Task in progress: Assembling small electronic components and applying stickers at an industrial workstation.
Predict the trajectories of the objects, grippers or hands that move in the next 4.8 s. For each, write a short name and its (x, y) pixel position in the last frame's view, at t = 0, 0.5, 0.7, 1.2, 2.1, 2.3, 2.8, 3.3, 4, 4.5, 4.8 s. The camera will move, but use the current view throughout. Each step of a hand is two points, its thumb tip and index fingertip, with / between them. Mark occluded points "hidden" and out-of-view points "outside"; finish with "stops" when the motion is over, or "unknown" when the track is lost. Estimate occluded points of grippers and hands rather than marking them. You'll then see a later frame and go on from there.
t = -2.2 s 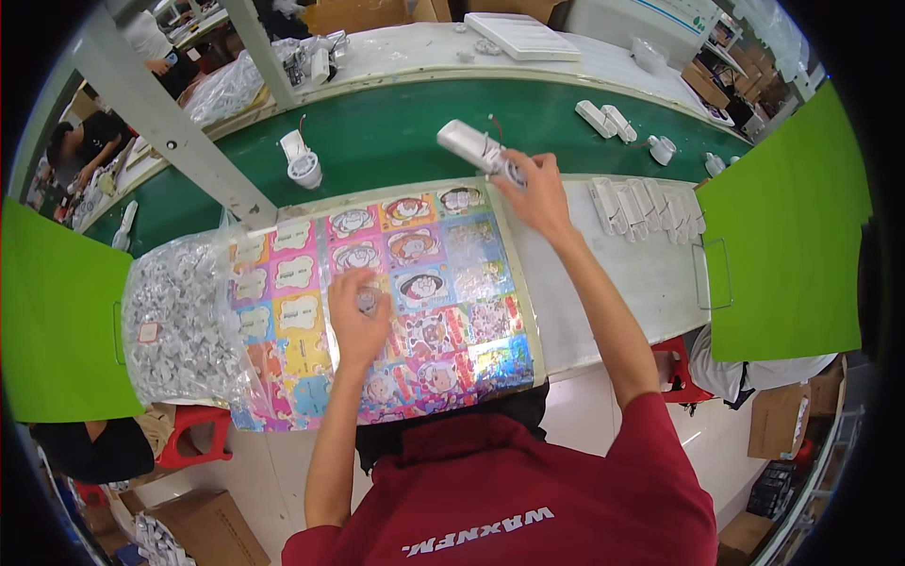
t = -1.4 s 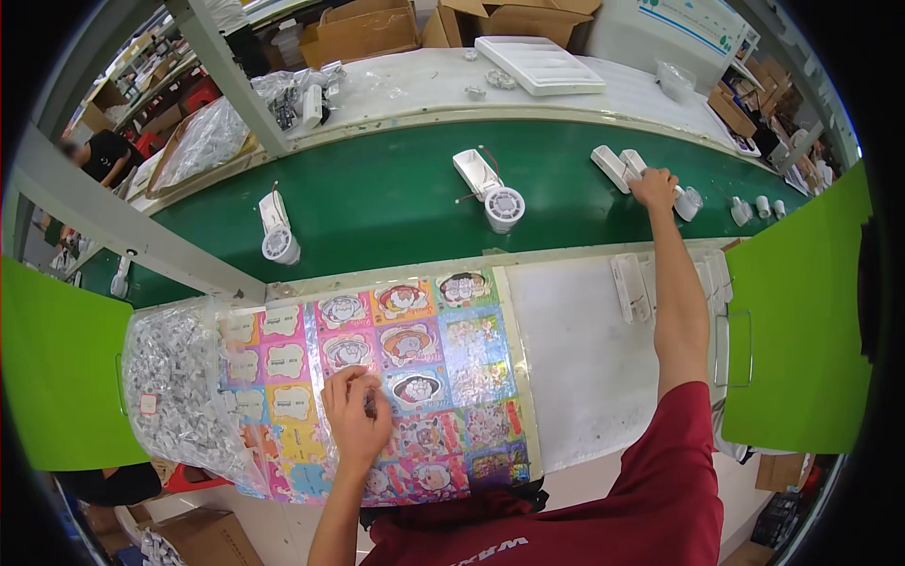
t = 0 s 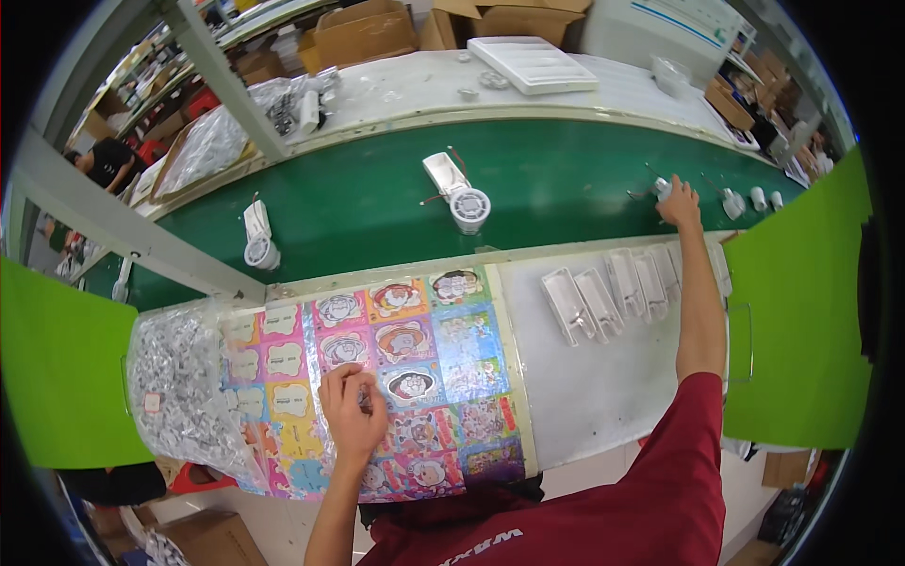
round white fan head: (665, 191) (542, 221) (397, 375) (357, 446) (352, 443) (348, 446) (346, 449) (350, 446) (372, 448) stops
small white hinge piece: hidden hidden hidden hidden hidden (381, 391) (477, 388) (466, 400) (426, 441) (422, 433) (419, 433)
left hand: (369, 389)/(368, 382) (381, 390)/(369, 372) (388, 411)/(351, 365) (384, 435)/(357, 411) (389, 433)/(357, 411) (384, 435)/(354, 408) (381, 439)/(348, 410) (379, 437)/(348, 410) (399, 452)/(395, 418) (402, 449)/(393, 416) (406, 448)/(392, 417)
right hand: (662, 197)/(674, 178) (547, 222)/(557, 191) (414, 375)/(415, 335) (292, 405)/(278, 395) (259, 374)/(245, 362) (391, 402)/(370, 382) (499, 393)/(482, 390) (469, 409)/(461, 388) (429, 437)/(412, 425) stops

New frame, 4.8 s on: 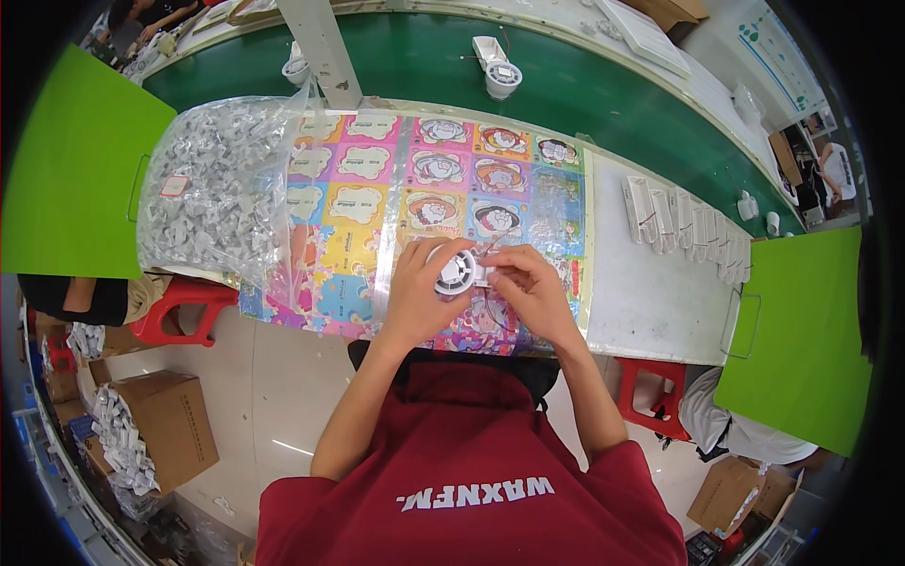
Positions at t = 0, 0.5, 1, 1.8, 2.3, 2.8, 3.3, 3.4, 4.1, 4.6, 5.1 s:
round white fan head: (454, 270) (455, 285) (474, 300) (479, 301) (463, 296) (577, 278) (551, 280) (549, 282) (548, 290) (548, 292) (568, 236)
white fan handle shell: (639, 209) (639, 209) (639, 209) (632, 209) (487, 232) (515, 249) (484, 280) (484, 282) (477, 281) (476, 276) (503, 191)
small white hinge piece: (485, 275) (484, 275) (478, 274) (484, 282) (461, 258) (581, 253) (504, 278) (502, 280) (499, 272) (497, 267) hidden
left hand: (464, 289)/(470, 245) (481, 297)/(459, 257) (465, 280)/(466, 273) (468, 282)/(472, 271) (443, 266)/(445, 255) (486, 249)/(519, 203) (471, 301)/(492, 252) (471, 301)/(492, 255) (497, 294)/(492, 266) (493, 286)/(494, 265) (432, 230)/(428, 210)
right hand: (495, 276)/(484, 259) (493, 285)/(486, 258) (482, 291)/(481, 265) (627, 233)/(635, 228) (508, 284)/(509, 271) (551, 295)/(577, 250) (541, 302)/(522, 263) (543, 301)/(518, 263) (549, 301)/(511, 270) (551, 300)/(510, 275) (556, 257)/(572, 214)

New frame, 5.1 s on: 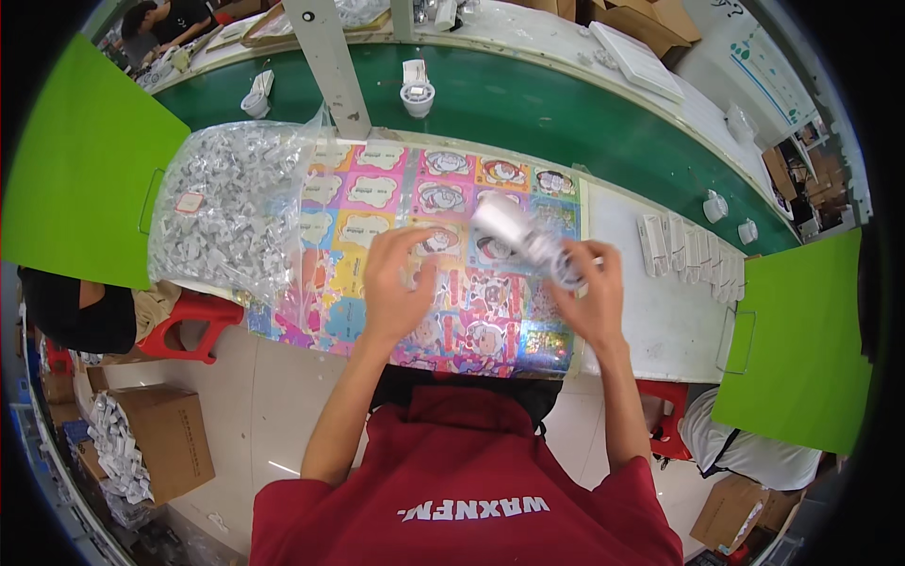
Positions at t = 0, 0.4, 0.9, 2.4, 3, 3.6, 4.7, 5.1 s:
round white fan head: (563, 263) (526, 115) stops
round white fan head: (715, 207) (715, 207) (715, 207) (715, 207) (715, 207) (696, 195) (364, 302) (396, 316)
white fan handle shell: (503, 222) (533, 90) stops
small white hinge piece: hidden hidden hidden hidden (454, 269) (445, 275) (443, 268) (500, 284)
left hand: (437, 258)/(433, 239) (405, 259)/(406, 256) (403, 261)/(404, 258) (328, 231)/(314, 219) (447, 288)/(462, 272) (451, 294)/(461, 278) (404, 300)/(371, 259) (431, 329)/(431, 276)
right hand: (554, 284)/(568, 243) (591, 183)/(615, 169) (584, 213)/(590, 199) (594, 213)/(597, 202) (584, 215)/(588, 205) (692, 191)/(702, 171) (449, 287)/(445, 262) (502, 299)/(497, 275)

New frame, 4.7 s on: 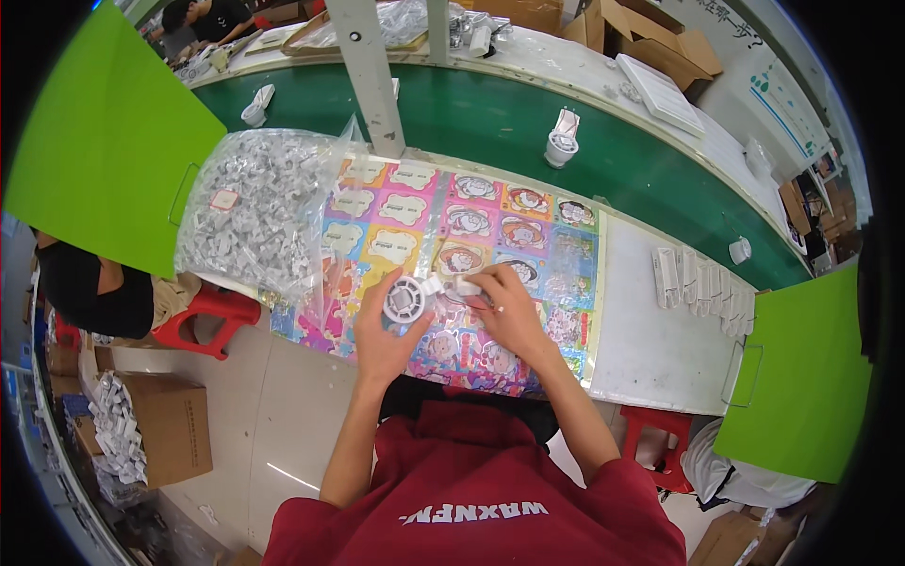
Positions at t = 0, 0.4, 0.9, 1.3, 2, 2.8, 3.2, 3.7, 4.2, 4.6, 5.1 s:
round white fan head: (404, 300) (439, 316) (471, 320) (491, 328) (514, 338) (478, 334) (487, 337) (549, 328) (566, 318) (562, 320) (549, 318)
white fan handle shell: (665, 277) (665, 277) (665, 277) (665, 277) (665, 277) (664, 275) (497, 280) (503, 282) (498, 309) stops
small white hinge piece: (465, 286) (519, 305) (509, 330) (517, 321) (511, 325) (482, 316) (480, 316) (562, 314) (518, 313) (515, 312) (511, 305)
left hand: (426, 313)/(399, 271) (449, 343)/(454, 293) (475, 348)/(483, 295) (490, 350)/(492, 310) (497, 332)/(502, 317) (469, 320)/(471, 313) (466, 320)/(471, 314) (514, 327)/(528, 273) (484, 326)/(507, 288) (494, 330)/(509, 288) (500, 322)/(504, 296)
right hand: (469, 304)/(468, 281) (520, 319)/(516, 296) (502, 349)/(513, 329) (517, 334)/(524, 314) (509, 342)/(511, 315) (660, 303)/(667, 299) (516, 315)/(521, 304) (516, 352)/(558, 315) (552, 340)/(538, 310) (560, 340)/(529, 312) (549, 340)/(521, 316)

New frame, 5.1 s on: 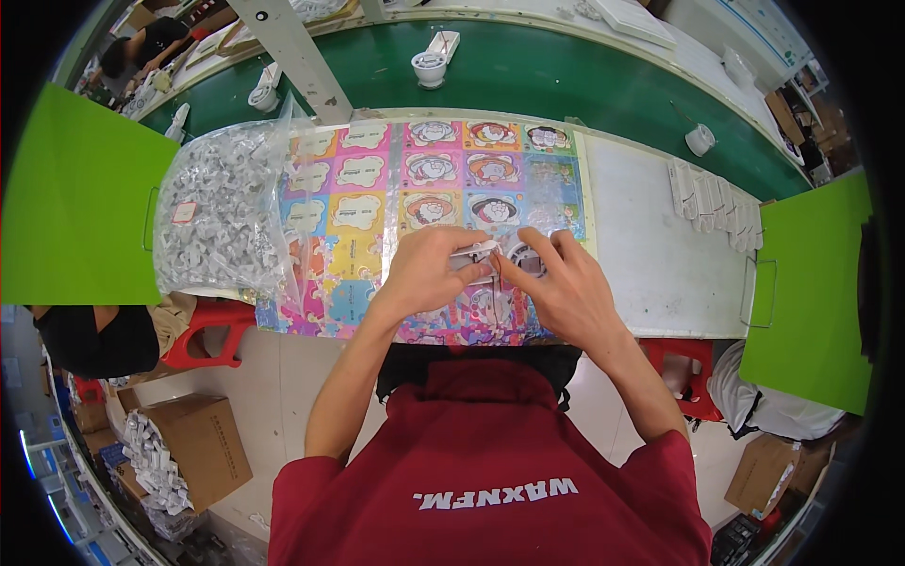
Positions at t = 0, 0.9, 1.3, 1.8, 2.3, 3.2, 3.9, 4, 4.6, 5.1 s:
round white fan head: (525, 256) (577, 91) stops
round white fan head: (700, 140) (679, 126) (675, 123) (378, 228) (410, 241) (432, 260) (468, 277) (469, 275) (464, 278) (485, 278)
white fan handle shell: (471, 256) (551, 63) stops
small white hinge piece: hidden hidden hidden hidden hidden (489, 243) (497, 238) (498, 236) (493, 255) (484, 263)
left hand: (482, 270)/(482, 241) (441, 243)/(441, 230) (457, 241)/(448, 228) (438, 237)/(406, 209) (456, 265)/(434, 225) (466, 274)/(442, 225) (490, 280)/(470, 248) (488, 286)/(471, 249) (472, 263)/(473, 255) (463, 263)/(466, 266)
right hand: (540, 280)/(503, 259) (665, 115)/(677, 102) (671, 129)/(685, 111) (453, 233)/(442, 203) (301, 241)/(294, 236) (495, 249)/(479, 227) (497, 245)/(502, 227) (494, 248)/(499, 231) (486, 274)/(485, 246) (487, 284)/(483, 251)

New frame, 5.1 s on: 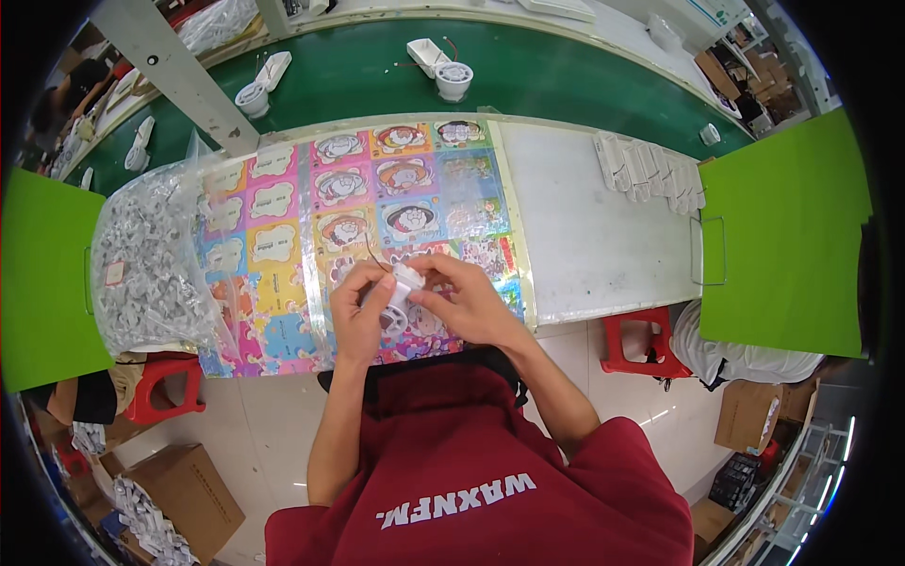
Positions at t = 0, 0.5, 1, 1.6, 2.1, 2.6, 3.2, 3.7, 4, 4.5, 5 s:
round white fan head: (397, 304) (396, 306) (380, 308) (477, 263) (462, 261) (454, 265) (458, 276) (475, 225) (552, 120) (490, 67) (490, 67)
white fan handle shell: (611, 163) (604, 163) (397, 255) (419, 265) (395, 287) (385, 288) (391, 287) (400, 243) (521, 88) (470, 41) (470, 41)
small white hinge piece: (409, 276) (412, 278) (391, 275) (447, 259) (419, 274) (412, 264) (420, 271) hidden hidden hidden hidden
left hand: (387, 279)/(391, 281) (394, 283)/(392, 278) (366, 283)/(374, 280) (402, 278)/(418, 223) (396, 306)/(405, 254) (410, 302)/(409, 255) (411, 292)/(412, 258) (405, 260)/(395, 221) (348, 242)/(337, 228) (340, 243)/(334, 238) (377, 310)/(377, 300)
right hand: (415, 297)/(406, 263) (603, 185)/(606, 179) (438, 287)/(430, 268) (476, 288)/(482, 237) (468, 288)/(430, 273) (470, 285)/(424, 276) (467, 297)/(424, 284) (482, 251)/(453, 228) (529, 122)/(554, 102) (503, 131)/(508, 118) (505, 128)/(511, 113)

